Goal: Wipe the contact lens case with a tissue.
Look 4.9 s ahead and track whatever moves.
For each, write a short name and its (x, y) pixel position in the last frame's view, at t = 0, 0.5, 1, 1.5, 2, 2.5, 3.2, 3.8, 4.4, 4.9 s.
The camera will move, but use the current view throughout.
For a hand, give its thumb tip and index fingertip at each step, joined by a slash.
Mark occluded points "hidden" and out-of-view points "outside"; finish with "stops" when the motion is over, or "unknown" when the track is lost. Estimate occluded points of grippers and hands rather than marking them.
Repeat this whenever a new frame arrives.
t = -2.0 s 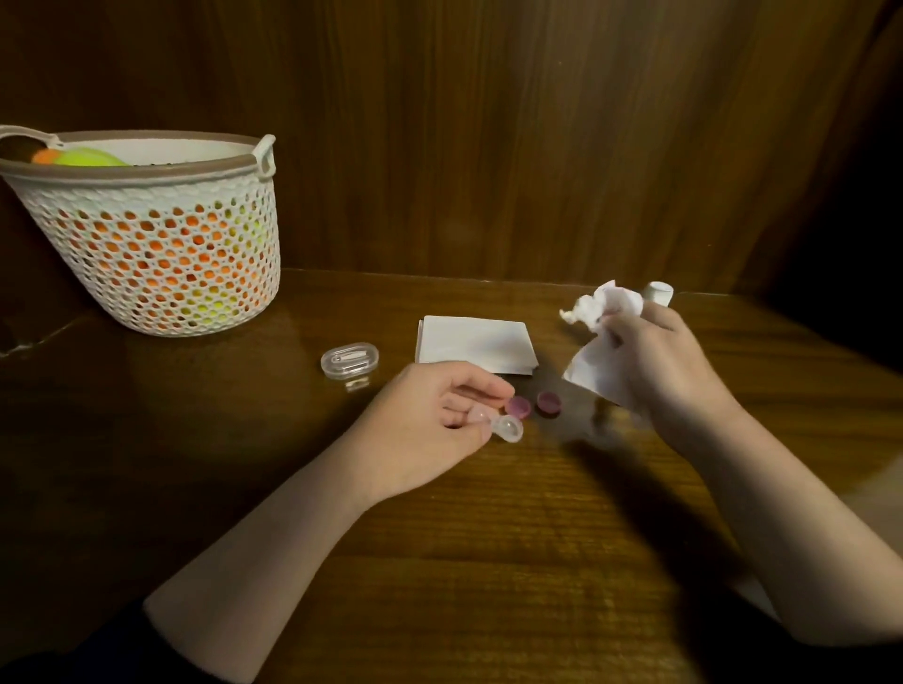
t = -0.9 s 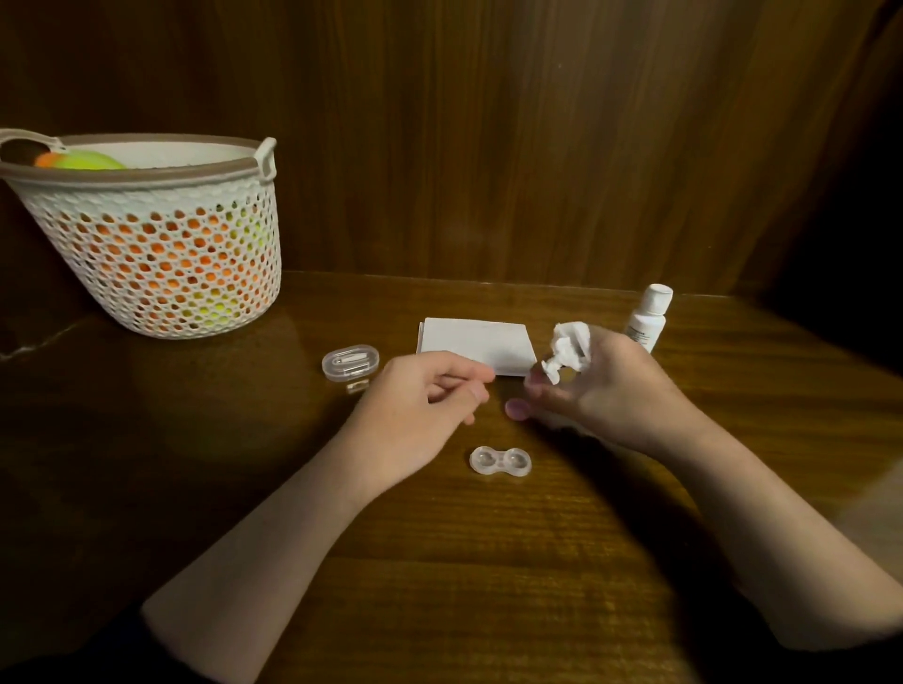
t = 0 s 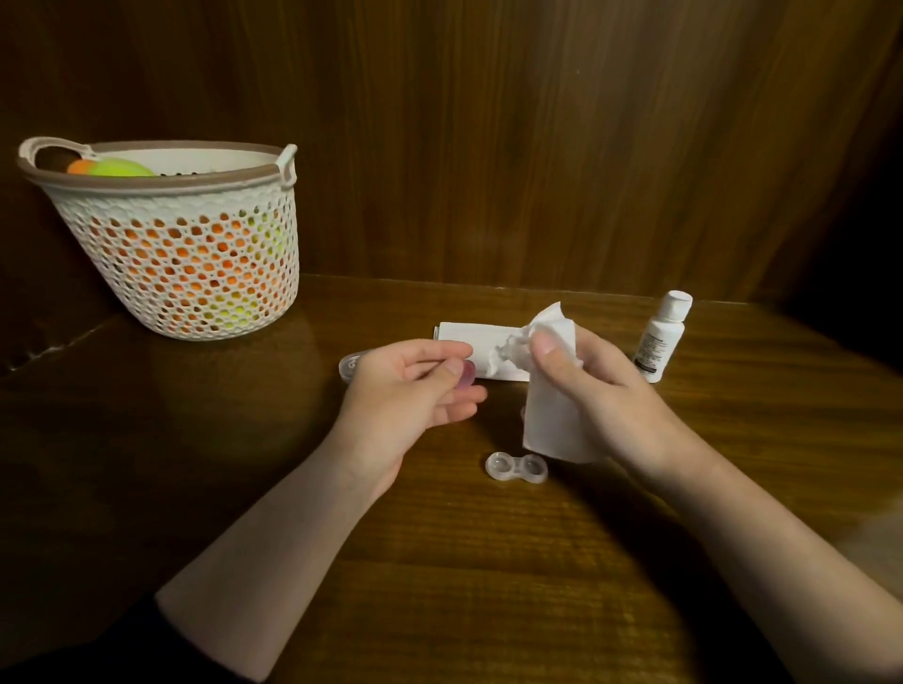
crumpled white tissue: (553, 384) (554, 408) (562, 421) (545, 387) (549, 379) (543, 385) stops
pink lens case cap: (463, 372) (484, 370) (504, 384) (489, 364) (505, 375) (496, 371) stops
left hand: (456, 367)/(466, 349) (476, 377)/(491, 345) (496, 390)/(510, 359) (483, 372)/(494, 341) (499, 388)/(508, 355) (490, 373)/(499, 342) (490, 379)/(500, 351) stops
right hand: (527, 340)/(509, 343) (525, 374)/(518, 391) (512, 373)/(524, 375) (523, 393)/(499, 369) (507, 384)/(523, 367) (508, 377)/(507, 359) (502, 382)/(507, 382) stops

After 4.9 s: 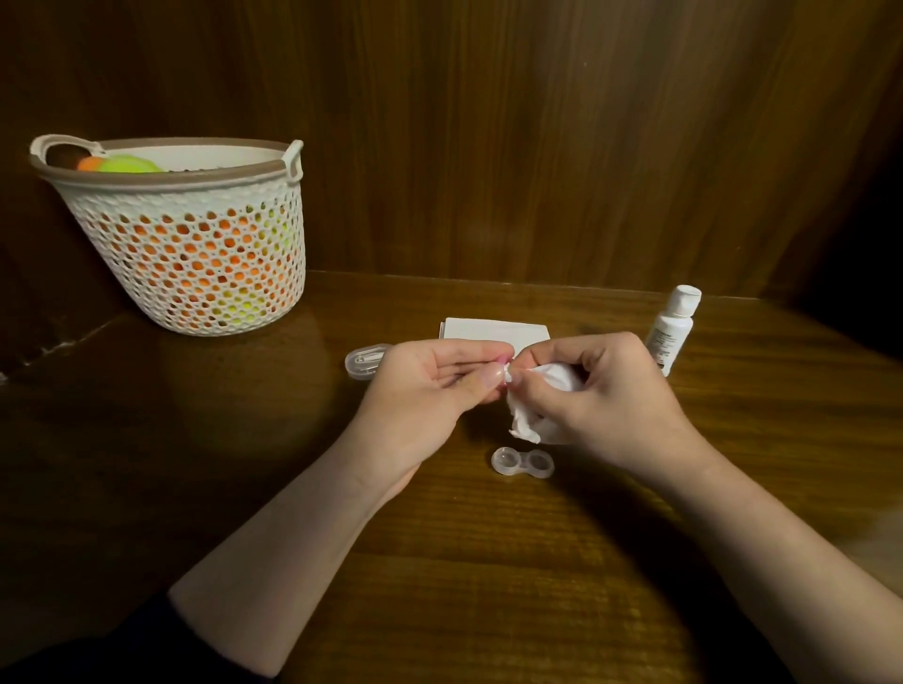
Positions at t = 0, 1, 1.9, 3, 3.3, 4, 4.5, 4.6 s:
crumpled white tissue: (547, 384) (544, 377) (554, 377) (558, 382) (556, 394) (586, 389) (572, 405) (571, 391)
pink lens case cap: (502, 365) hidden (504, 371) (503, 371) (512, 375) (486, 404) (469, 423) (469, 423)
pink lens case cap: hidden hidden hidden hidden hidden (537, 411) (533, 413) (528, 391)
left hand: (496, 374)/(508, 346) (498, 383)/(477, 307) (506, 361)/(496, 325) (492, 376)/(486, 322) (506, 380)/(489, 325) (474, 420)/(501, 330) (476, 347)/(496, 363) (478, 355)/(496, 368)
right hand: (507, 375)/(508, 382) (505, 366)/(507, 367) (509, 365)/(517, 365) (513, 371)/(512, 367) (517, 358)/(520, 361) (531, 388)/(551, 394) (519, 417)/(538, 409) (517, 395)/(534, 389)

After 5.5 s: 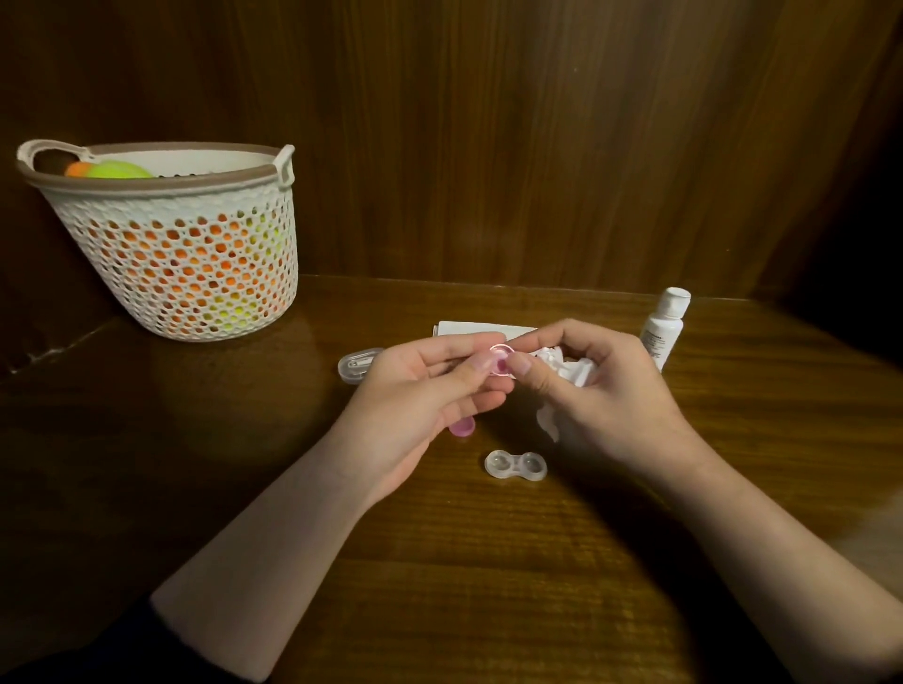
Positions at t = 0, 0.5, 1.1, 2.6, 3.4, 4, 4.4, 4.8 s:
crumpled white tissue: (566, 372) (566, 374) (549, 374) (557, 374) (556, 374) (563, 396) (577, 352) (549, 377)
pink lens case cap: (501, 361) (497, 366) (497, 364) hidden (505, 379) (509, 363) (481, 362) (488, 381)
left hand: (488, 365)/(501, 345) (487, 371)/(503, 344) (485, 374)/(494, 350) (497, 377)/(510, 350) (498, 374)/(506, 352) (497, 381)/(510, 357) (489, 367)/(488, 339) (500, 393)/(490, 338)
right hand: (509, 359)/(507, 346) (555, 342)/(537, 341) (515, 374)/(508, 357) (512, 365)/(509, 366) (514, 363)/(512, 368) (522, 358)/(512, 367) (540, 337)/(543, 328) (506, 373)/(498, 362)

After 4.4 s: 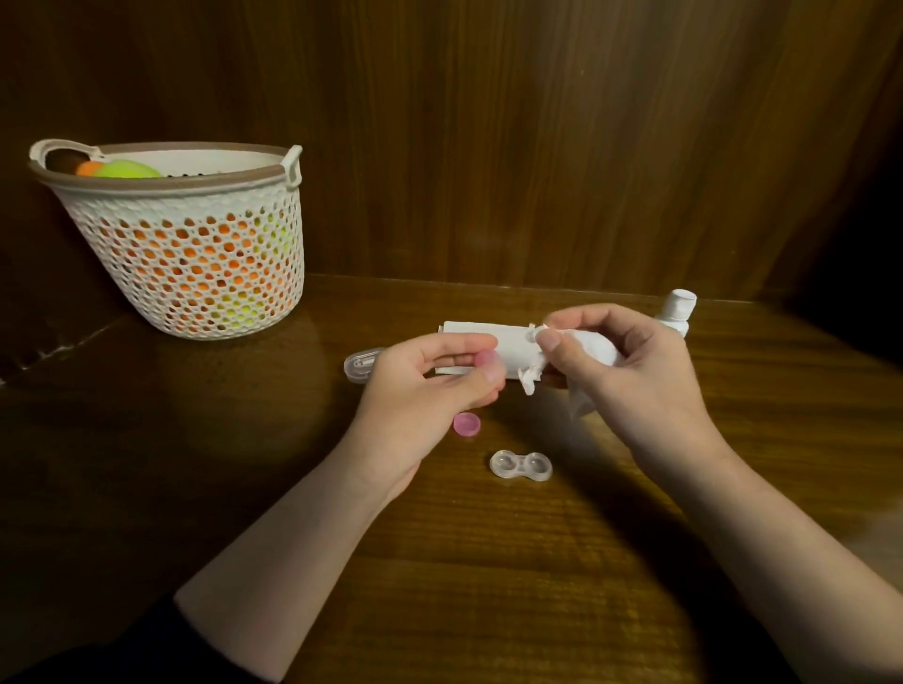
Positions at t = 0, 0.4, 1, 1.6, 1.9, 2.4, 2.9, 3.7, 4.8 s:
crumpled white tissue: (583, 353) (554, 378) (560, 378) (558, 378) (558, 377) (562, 379) (562, 397) (564, 398) (603, 358)
pink lens case cap: (487, 362) (493, 381) (502, 356) hidden hidden hidden (509, 374) (506, 364) (509, 394)
left hand: (495, 367)/(493, 340) (505, 393)/(496, 339) (482, 369)/(492, 338) (493, 370)/(482, 333) (482, 361)/(486, 336) (493, 375)/(497, 338) (501, 374)/(474, 322) (504, 364)/(462, 325) (512, 390)/(518, 372)
right hand: (546, 338)/(549, 329) (512, 373)/(504, 362) (512, 376)/(510, 365) (514, 372)/(501, 359) (511, 368)/(502, 355) (508, 370)/(511, 373) (524, 355)/(500, 379) (512, 361)/(511, 378) (593, 369)/(603, 311)

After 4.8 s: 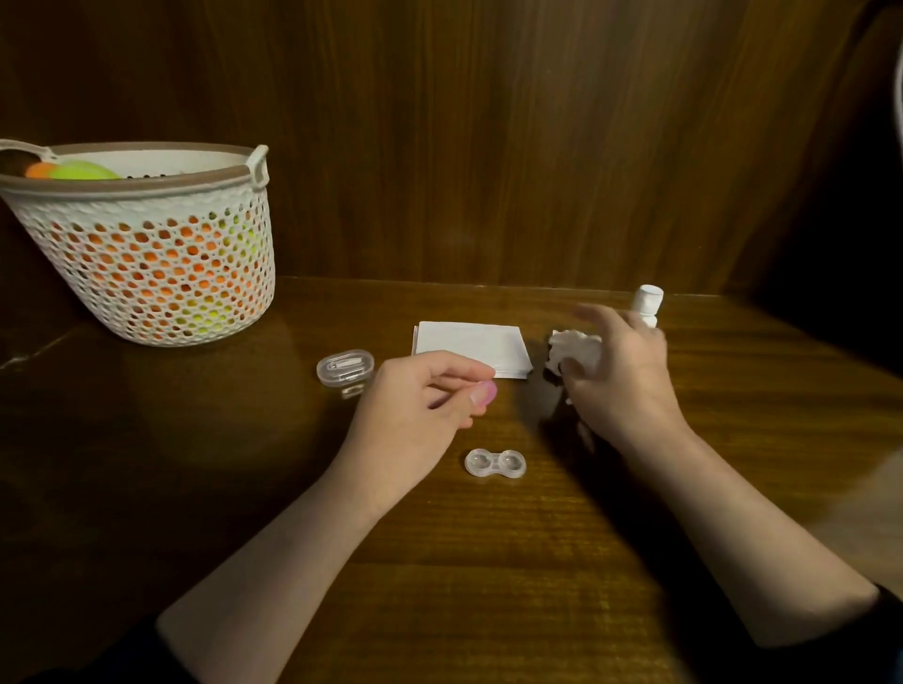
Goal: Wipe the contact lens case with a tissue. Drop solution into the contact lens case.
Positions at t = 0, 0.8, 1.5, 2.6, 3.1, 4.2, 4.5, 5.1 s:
crumpled white tissue: (574, 354) (625, 382) stops
pink lens case cap: hidden hidden (445, 426) (465, 426) stops
pink lens case cap: (483, 392) (489, 405) (494, 426) stops
small white solution bottle: (643, 315) (643, 315) (643, 315) (643, 315) (643, 315) (579, 413) (527, 418) (573, 358)
left hand: (485, 389)/(491, 370) (495, 421)/(492, 351) (442, 405)/(444, 385) (459, 382)/(470, 386) (555, 354)/(554, 405) (608, 327)/(540, 396) (516, 327)/(465, 426) (515, 294)/(526, 368)
right hand: (566, 365)/(575, 307) (490, 403)/(489, 386) (494, 409)/(493, 407) (482, 474)/(498, 448) (616, 277)/(684, 256) (521, 424)/(531, 409) (463, 433)/(491, 435) (600, 312)/(548, 325)

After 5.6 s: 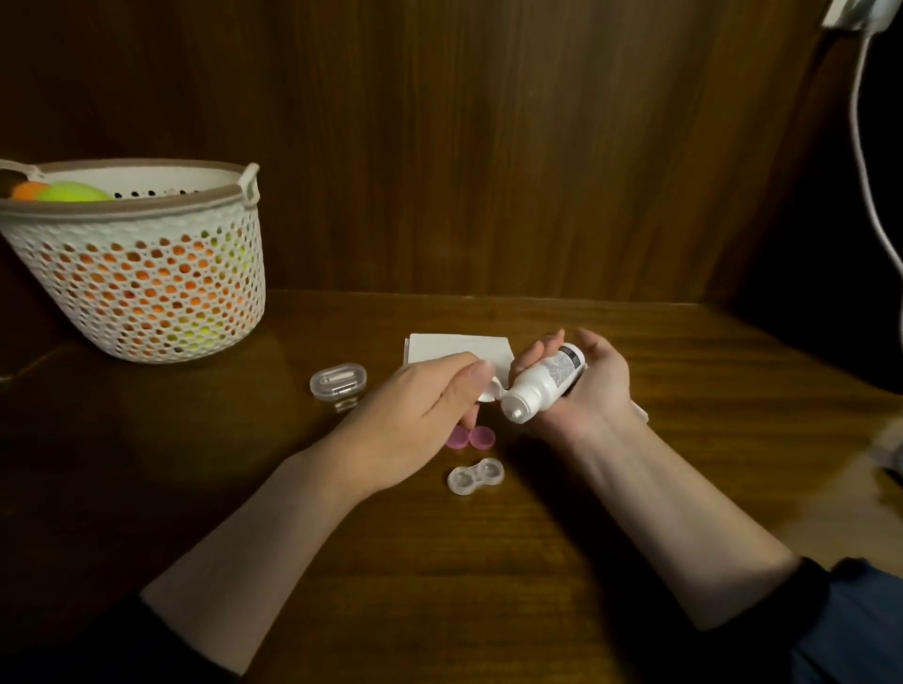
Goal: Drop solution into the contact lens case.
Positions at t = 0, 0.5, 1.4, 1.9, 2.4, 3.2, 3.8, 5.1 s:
small white solution bottle: (545, 382) (538, 396) (526, 404) (523, 406) (523, 407) (522, 407) (516, 401) (503, 409)
left hand: (487, 356)/(484, 412) (478, 394)/(495, 396) (473, 422)/(490, 423) (467, 422)/(482, 429) (467, 426)/(483, 431) (466, 425)/(482, 431) (451, 420)/(458, 423) (454, 438)/(455, 441)
right hand: (562, 324)/(544, 333) (556, 332)/(542, 350) (533, 328)/(527, 359) (527, 331)/(529, 364) (525, 333)/(530, 365) (523, 332)/(530, 364) (528, 322)/(517, 355) (506, 334)/(511, 371)

